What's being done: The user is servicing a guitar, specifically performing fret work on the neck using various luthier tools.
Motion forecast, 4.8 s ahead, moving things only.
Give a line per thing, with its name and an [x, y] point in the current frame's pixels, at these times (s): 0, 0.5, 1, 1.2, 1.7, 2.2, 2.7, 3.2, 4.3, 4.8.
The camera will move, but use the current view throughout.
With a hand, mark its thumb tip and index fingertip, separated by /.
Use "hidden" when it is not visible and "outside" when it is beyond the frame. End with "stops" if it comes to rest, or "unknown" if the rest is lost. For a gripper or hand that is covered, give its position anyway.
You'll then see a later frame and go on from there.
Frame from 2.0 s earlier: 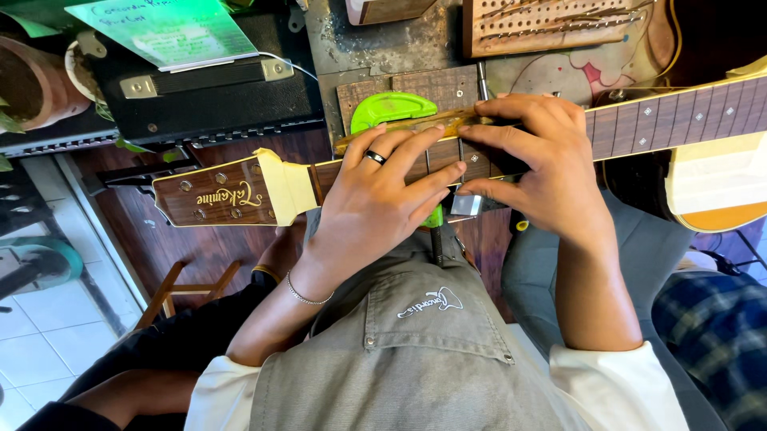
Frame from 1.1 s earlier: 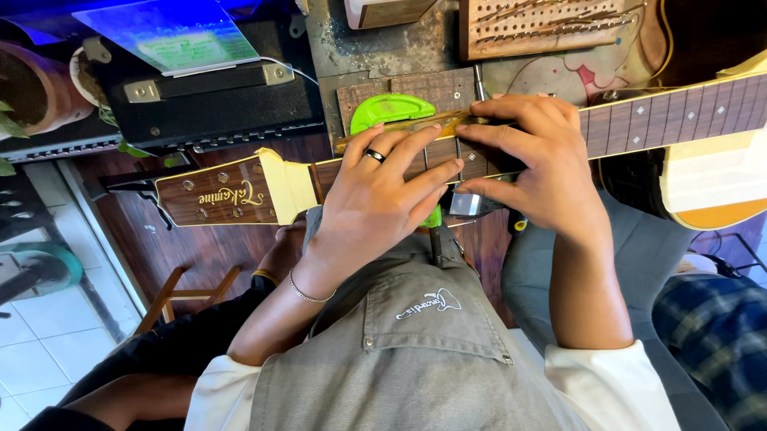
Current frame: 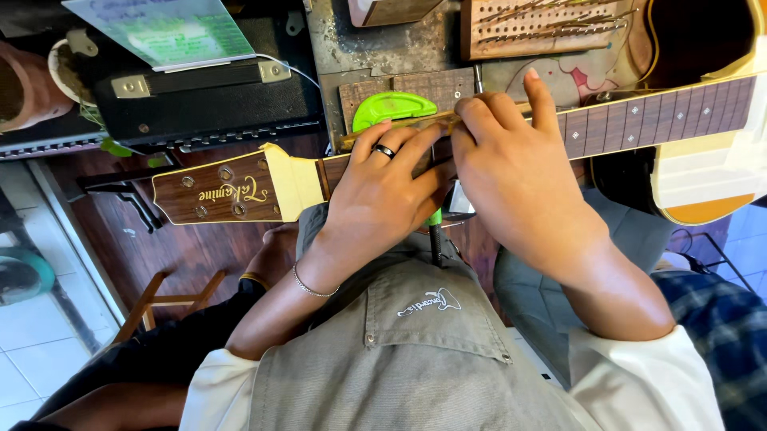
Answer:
thin silver fret wire: [464, 146] [463, 148] [466, 148] [466, 146] [468, 150] [465, 155] [466, 150] [467, 155] [484, 147] [483, 144]
wooden mallet with black and yellow handle: [524, 211] [524, 211] [524, 211] [524, 211] [524, 211] [524, 211] [524, 211] [524, 211] [567, 269] [538, 229]
left hand: [436, 189]/[441, 175] [445, 177]/[451, 169] [449, 174]/[468, 159] [450, 173]/[469, 160] [470, 150]/[465, 146] [466, 147]/[458, 132] [469, 148]/[463, 131] [469, 158]/[471, 131] [464, 150]/[465, 140] [458, 142]/[455, 139]
right hand: [476, 143]/[469, 139] [469, 178]/[468, 131] [476, 188]/[475, 176] [470, 183]/[469, 171] [470, 175]/[469, 172] [467, 182]/[468, 174] [455, 188]/[462, 169] [530, 210]/[531, 188] [544, 303]/[545, 275] [520, 242]/[541, 227]

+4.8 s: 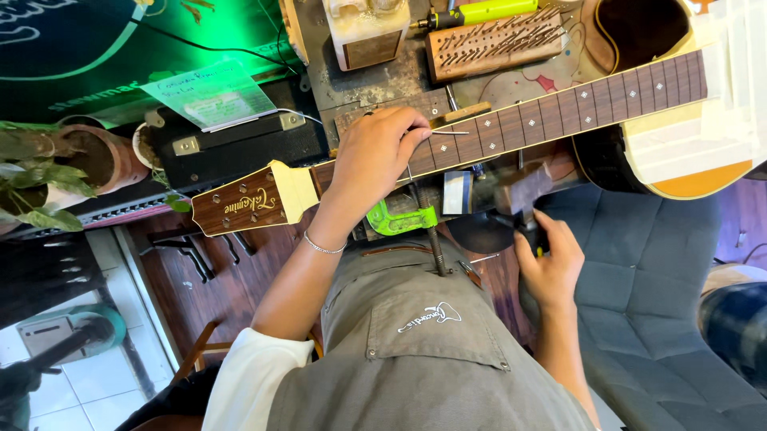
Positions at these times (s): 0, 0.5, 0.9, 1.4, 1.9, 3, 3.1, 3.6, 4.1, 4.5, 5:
thin silver fret wire: [447, 132] [438, 132] [449, 161] [445, 176] [444, 169] [428, 140] stops
wooden mallet with black and yellow handle: [527, 213] [528, 168] [523, 182] stops
left hand: [425, 132]/[424, 132] [414, 127]/[415, 127] [437, 143]/[430, 146] [448, 156]/[445, 140] [447, 161]/[445, 144] [415, 151]/[423, 142] [416, 152]/[423, 143] [416, 148]/[418, 123] [421, 153]/[429, 139] [423, 161]/[432, 147] [407, 173]/[413, 163]
right hand: [516, 231]/[533, 212] [518, 176]/[534, 150] [458, 180]/[460, 175] [438, 196]/[447, 177] [437, 192]/[446, 137] [433, 167]/[429, 120] [435, 167]/[429, 121] [434, 165]/[430, 120] [432, 167]/[429, 122] [437, 159]/[426, 120] [438, 137]/[434, 138]

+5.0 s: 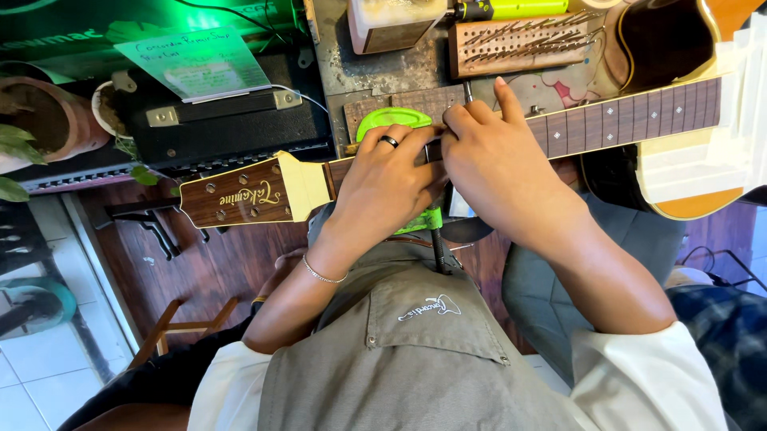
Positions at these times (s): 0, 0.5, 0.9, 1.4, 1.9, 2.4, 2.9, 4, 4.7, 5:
wooden mallet with black and yellow handle: [555, 212] [555, 212] [555, 212] [538, 186] [510, 240] [489, 210] [499, 220] [487, 196] [518, 212] [522, 229]
left hand: [428, 186]/[434, 175] [462, 164]/[459, 159] [460, 162]/[451, 132] [456, 156]/[451, 137] [458, 156]/[441, 145] [459, 154]/[447, 143] [458, 149]/[443, 150] [451, 133]/[449, 135] [448, 131]/[445, 131] [458, 146]/[449, 138]
right hand: [464, 150]/[459, 151] [466, 180]/[450, 127] [512, 200]/[518, 178] [526, 194]/[544, 174] [481, 275]/[557, 234] [473, 265]/[513, 220] [477, 267]/[551, 224] [477, 249]/[523, 192] [498, 260]/[570, 223] [495, 267]/[569, 233]

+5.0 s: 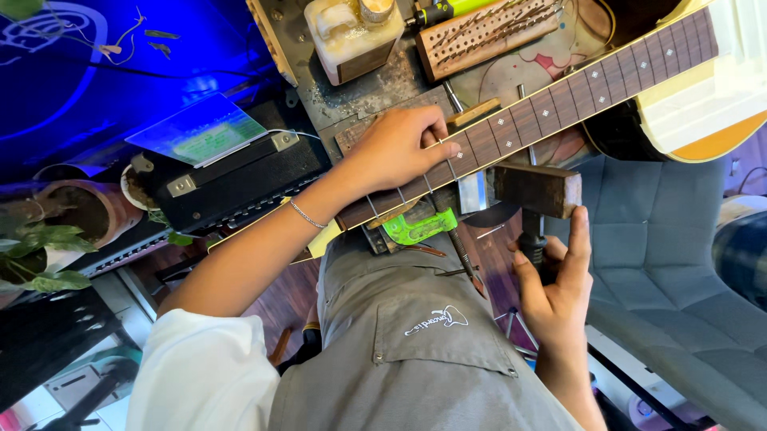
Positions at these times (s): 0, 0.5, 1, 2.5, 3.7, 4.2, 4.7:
wooden mallet with black and yellow handle: [535, 215] [548, 225] [584, 215] [539, 192] [530, 209] [561, 220] [588, 190]
rectangular metal block: [472, 192] [472, 192] [472, 192] [472, 192] [472, 192] [480, 194] [485, 200]
left hand: [452, 149]/[443, 141] [456, 145]/[446, 143] [448, 129]/[439, 144] [443, 133]/[439, 116] [444, 138]/[443, 138] [471, 205]/[477, 174] [481, 222]/[475, 184]
right hand: [519, 256]/[586, 207] [539, 264]/[601, 209] [593, 265]/[604, 183] [525, 261]/[575, 186] [514, 265]/[539, 218] [538, 263]/[576, 223] [541, 226]/[576, 196]

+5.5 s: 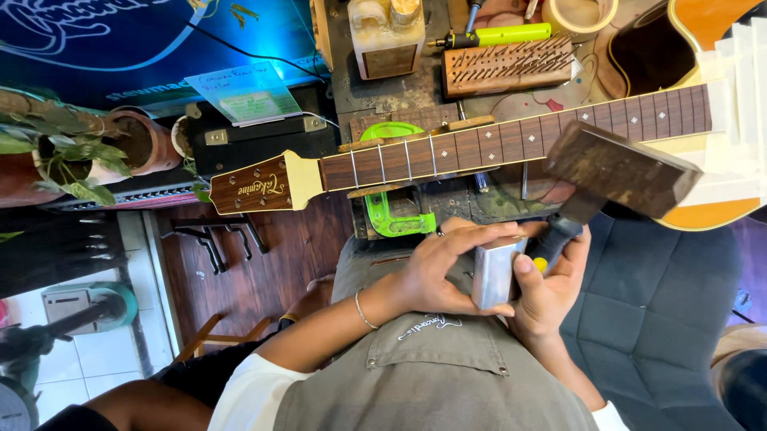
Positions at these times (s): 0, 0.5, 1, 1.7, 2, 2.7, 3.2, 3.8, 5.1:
wooden mallet with black and yellow handle: [593, 198] [617, 192] [625, 199] [661, 165] [656, 144] [499, 165] [472, 168] [468, 173] [534, 252]
rectangular metal block: [496, 272] [435, 166] [433, 154] [432, 154] [434, 155] [435, 159] [444, 160] [446, 162] [416, 160]
left hand: [511, 314]/[496, 225] [465, 206]/[446, 128] [465, 192]/[445, 120] [470, 189]/[444, 121] [472, 190]/[446, 121] [467, 191]/[446, 123] [460, 191]/[439, 122] [458, 191]/[438, 124] [450, 188]/[427, 125]
right hand: [522, 253]/[565, 218] [561, 238]/[602, 209] [572, 245]/[613, 215] [609, 223]/[650, 181] [607, 218]/[649, 175] [531, 233]/[533, 159] [493, 241]/[484, 175] [484, 247]/[478, 183] [532, 303]/[546, 253]

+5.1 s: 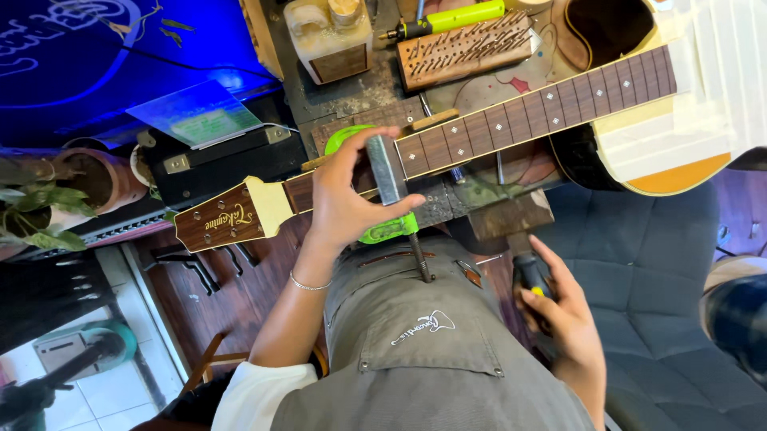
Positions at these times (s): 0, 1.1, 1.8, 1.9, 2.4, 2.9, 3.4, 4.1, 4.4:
wooden mallet with black and yellow handle: [519, 239] [490, 192] hidden hidden hidden hidden [494, 192] stops
rectangular metal block: [385, 170] [317, 158] [303, 155] [304, 155] [299, 155] [298, 156] [325, 165] [395, 155] [402, 154]
left hand: [424, 197]/[389, 134] [358, 181]/[311, 117] [334, 177]/[302, 119] [335, 177]/[302, 117] [332, 176]/[294, 115] [333, 173]/[289, 117] [361, 197]/[324, 122] [427, 195]/[399, 122] [434, 196]/[400, 122]
right hand: [525, 292]/[531, 239] [469, 201]/[514, 167] [403, 147]/[381, 127] [403, 145]/[382, 122] [409, 149]/[389, 132] [410, 151]/[388, 135] [482, 216]/[462, 204] [486, 211]/[514, 178] [487, 210]/[504, 184]

